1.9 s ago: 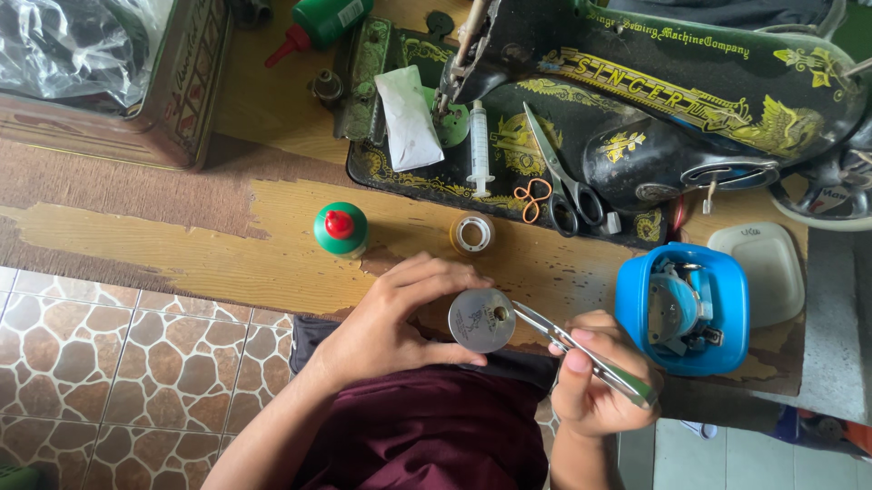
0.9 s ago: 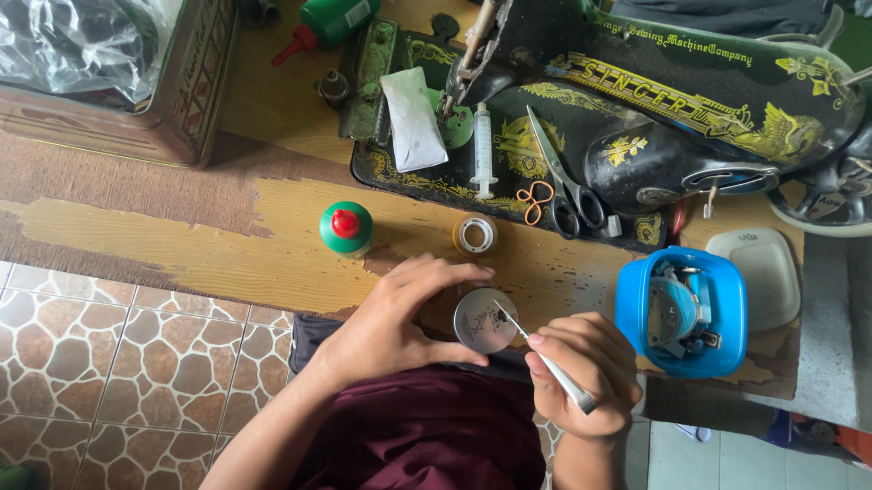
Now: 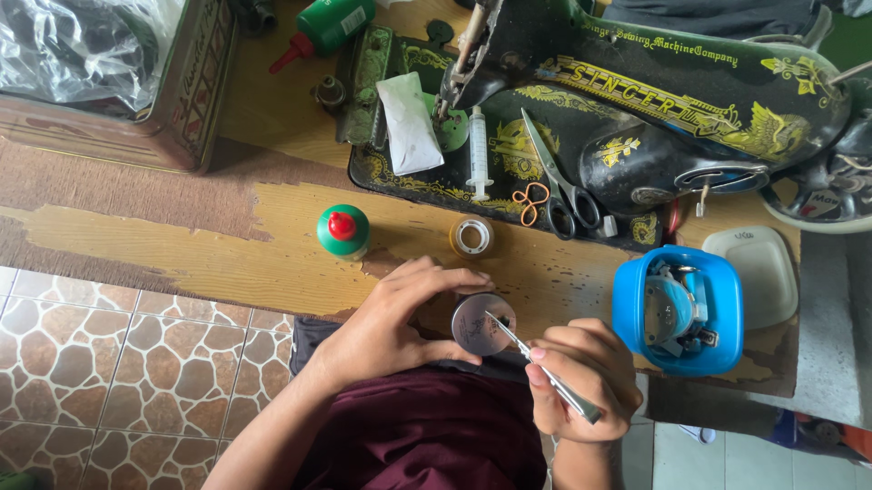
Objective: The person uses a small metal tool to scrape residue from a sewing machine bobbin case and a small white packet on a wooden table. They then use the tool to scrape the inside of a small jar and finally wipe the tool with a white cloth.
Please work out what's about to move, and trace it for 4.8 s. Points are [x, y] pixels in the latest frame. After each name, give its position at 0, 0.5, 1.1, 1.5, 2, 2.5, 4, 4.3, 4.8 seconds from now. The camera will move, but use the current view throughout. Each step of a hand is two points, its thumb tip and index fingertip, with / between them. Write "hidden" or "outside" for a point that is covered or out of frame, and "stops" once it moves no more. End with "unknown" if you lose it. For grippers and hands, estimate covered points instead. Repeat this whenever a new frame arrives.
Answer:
metal thread snips: [545, 369] [586, 349] [596, 334] [596, 341] [577, 357] [552, 371] [582, 360] [585, 358] [576, 355]
left hand: [471, 365]/[483, 277] [476, 374]/[481, 283] [473, 364]/[485, 289] [468, 355]/[489, 288] [471, 364]/[493, 282] [473, 368]/[489, 288] [471, 369]/[488, 290] stops
right hand: [529, 358]/[542, 347] [582, 345]/[598, 330] [602, 342]/[612, 321] [593, 347]/[606, 326] [571, 361]/[588, 340] [538, 367]/[555, 352] [582, 361]/[624, 350] [581, 363]/[619, 346] [571, 353]/[605, 345]

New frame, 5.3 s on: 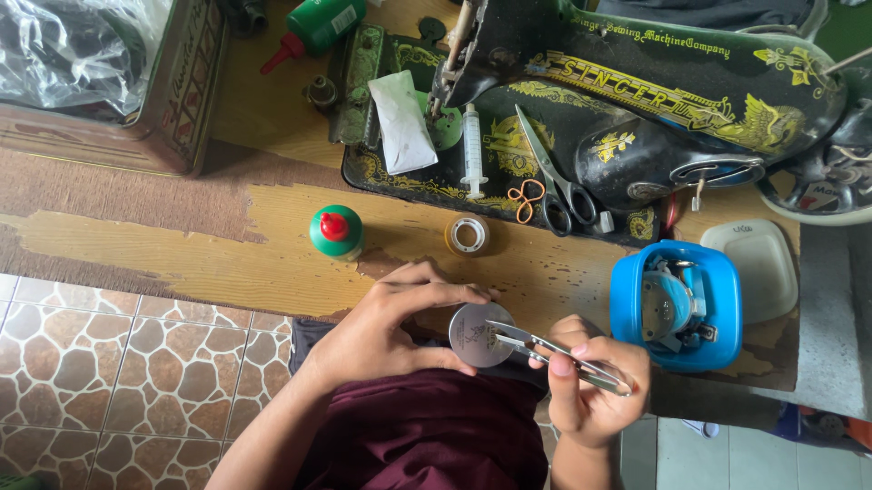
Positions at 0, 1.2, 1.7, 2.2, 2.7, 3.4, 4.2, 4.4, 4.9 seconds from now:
round metal disc with a hole: [481, 333] [480, 332] [479, 336] [480, 338] [479, 334] [481, 319] [471, 290] stops
metal thread snips: [561, 359] [555, 352] [578, 346] [568, 349] [563, 374] [546, 354] [562, 311] [565, 301] [563, 310]
left hand: [466, 376]/[484, 299] [466, 375]/[483, 294] [466, 383]/[479, 299] [465, 380]/[483, 300] [464, 373]/[480, 286] [472, 362]/[477, 278] [474, 331]/[458, 260] [477, 333]/[461, 252] [476, 338]/[460, 257]
right hand: [554, 355]/[583, 344] [550, 351]/[574, 341] [584, 355]/[608, 333] [563, 350]/[581, 334] [548, 372]/[575, 357] [533, 351]/[559, 339] [558, 333]/[559, 281] [581, 312]/[556, 273] [573, 318]/[558, 285]

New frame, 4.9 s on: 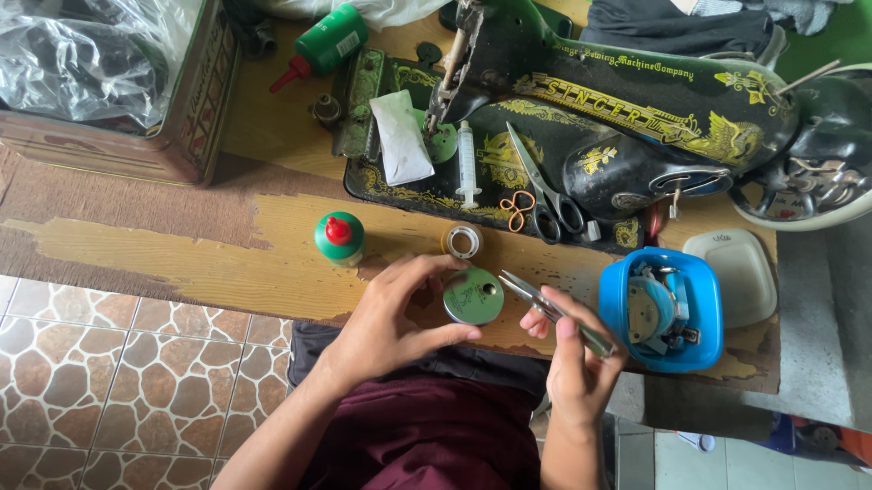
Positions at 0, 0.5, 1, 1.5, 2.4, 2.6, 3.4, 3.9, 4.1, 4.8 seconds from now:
round metal disc with a hole: [473, 295] [481, 295] [487, 291] [493, 296] stops
metal thread snips: [556, 313] [560, 307] [552, 310] [560, 313] [553, 304] [552, 303] [531, 330] [529, 326] stops
small white packet: [402, 137] [402, 137] [402, 137] [402, 137] [405, 122] [409, 130] [488, 272] [484, 277] [482, 275] [491, 277]
left hand: [474, 339]/[459, 263] [482, 331]/[479, 264] [483, 328]/[482, 262] [490, 319]/[490, 265] [424, 181]/[418, 125] [426, 196]/[420, 128] [465, 334]/[438, 272] [462, 344]/[429, 283] [462, 343]/[428, 283] [468, 339]/[447, 259]
right hand: [565, 321]/[551, 290] [559, 313]/[560, 283] [550, 313]/[550, 288] [557, 319]/[562, 295] [548, 309]/[555, 285] [550, 308]/[552, 283] [530, 330]/[531, 308] [533, 324]/[524, 310] [534, 325]/[525, 310] [539, 328]/[542, 307]

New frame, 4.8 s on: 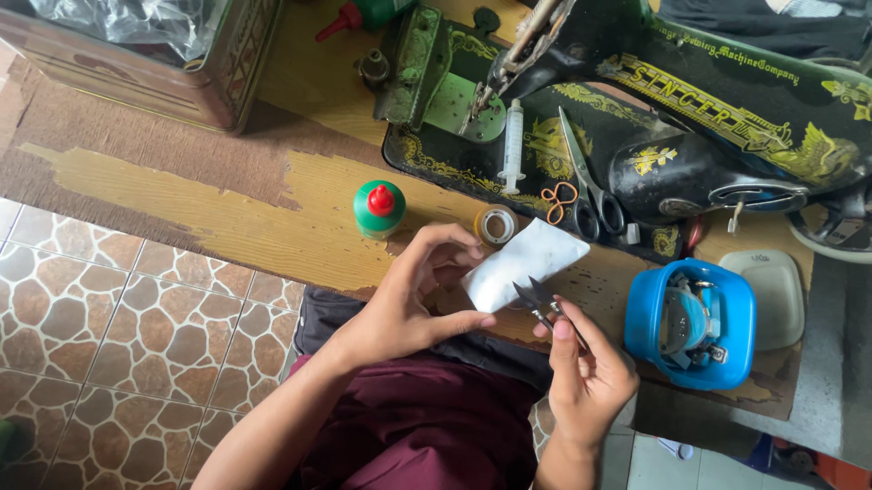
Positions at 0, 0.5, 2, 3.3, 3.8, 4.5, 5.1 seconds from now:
metal thread snips: [555, 317] [569, 327] [540, 333] [546, 339] [560, 332] [576, 339] [544, 352]
small white packet: [525, 265] [522, 270] [535, 276] [533, 284] stops
left hand: [490, 327]/[477, 241] [486, 324]/[481, 252] [477, 299]/[468, 291] [472, 309]/[478, 295] [470, 307]/[474, 295] stops
right hand: [559, 322]/[564, 301] [579, 330]/[587, 313] [523, 331]/[531, 327] [555, 332]/[551, 322] [573, 331]/[574, 323] [579, 340]/[593, 332] [549, 346]/[564, 349]

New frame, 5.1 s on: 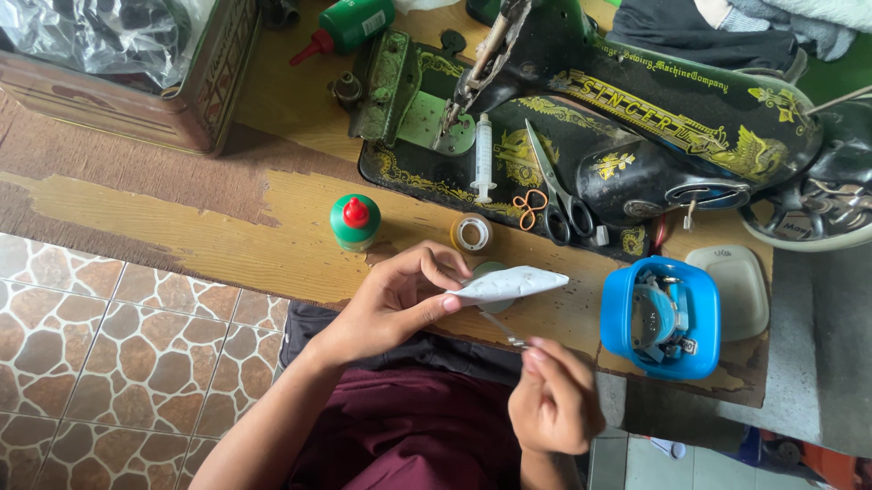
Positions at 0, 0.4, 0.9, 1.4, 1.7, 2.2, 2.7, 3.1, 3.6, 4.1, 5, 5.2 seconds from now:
metal thread snips: [525, 348] [520, 325] [520, 327] [546, 329] [567, 316] [577, 313] [566, 312] [561, 311] [558, 307] [548, 301] [523, 332] [512, 326]
small white packet: [510, 284] [510, 289] [508, 281] [494, 244] [483, 214] [436, 164] [431, 162] [425, 165] stops
left hand: [455, 305]/[451, 295] [457, 305]/[455, 296] [454, 293]/[444, 293] [460, 278]/[453, 269] [480, 268]/[466, 253] [465, 208]/[453, 195] [457, 215]/[448, 199] [455, 219]/[440, 207] [441, 224]/[436, 192] [459, 233]/[456, 195] [490, 339]/[500, 294] [481, 329]/[492, 293]
right hand: [529, 343]/[543, 344] [510, 329]/[520, 333] [509, 325]/[517, 330] [539, 331]/[550, 330] [561, 323]/[577, 320] [566, 320]/[583, 319] [558, 315]/[572, 313] [557, 317]/[569, 315] [550, 314]/[564, 312] [541, 309]/[554, 306] [514, 339]/[527, 336] [504, 335]/[531, 298]

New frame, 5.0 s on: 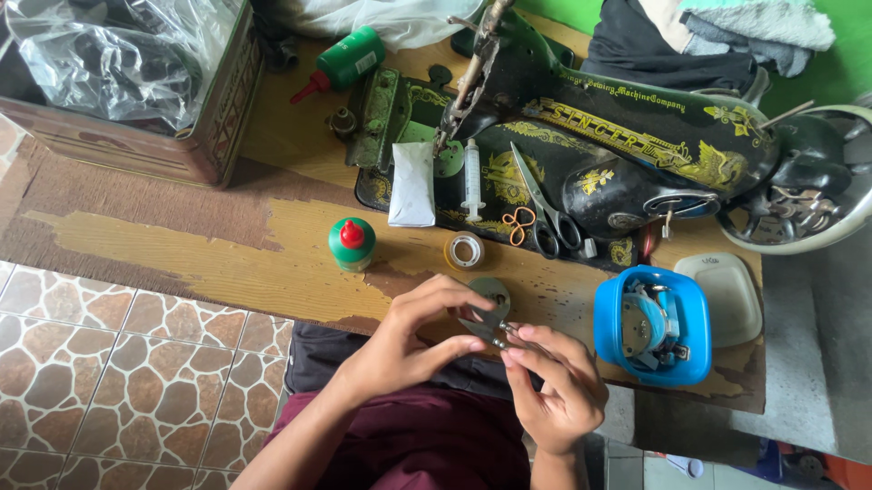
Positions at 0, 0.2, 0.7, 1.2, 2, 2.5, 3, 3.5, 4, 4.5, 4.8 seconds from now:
metal thread snips: [515, 342] [504, 335] [492, 343] [489, 349] [562, 317] [566, 312] [558, 311] [556, 308] [550, 304] [551, 305] [544, 311]
small roll of yellowish tape: [465, 250] [465, 250] [465, 250] [465, 250] [465, 250] [465, 250] [465, 250] [465, 250] [465, 250] [471, 252] [489, 282]
left hand: [482, 348]/[490, 304] [473, 339]/[482, 305] [466, 345]/[468, 326] [465, 350]/[463, 330] [482, 322]/[477, 290] [501, 340]/[487, 271] [498, 332]/[488, 274] [499, 331]/[492, 275] [499, 288]/[485, 241] [485, 274]/[483, 234] [487, 314]/[480, 251]
right hand: [507, 349]/[518, 345] [498, 345]/[521, 308] [483, 349]/[493, 326] [482, 356]/[486, 332] [550, 318]/[554, 298] [551, 310]/[554, 297] [542, 306]/[559, 288] [543, 305]/[559, 285] [537, 308]/[555, 292] [536, 308]/[556, 292] [530, 315]/[552, 295]

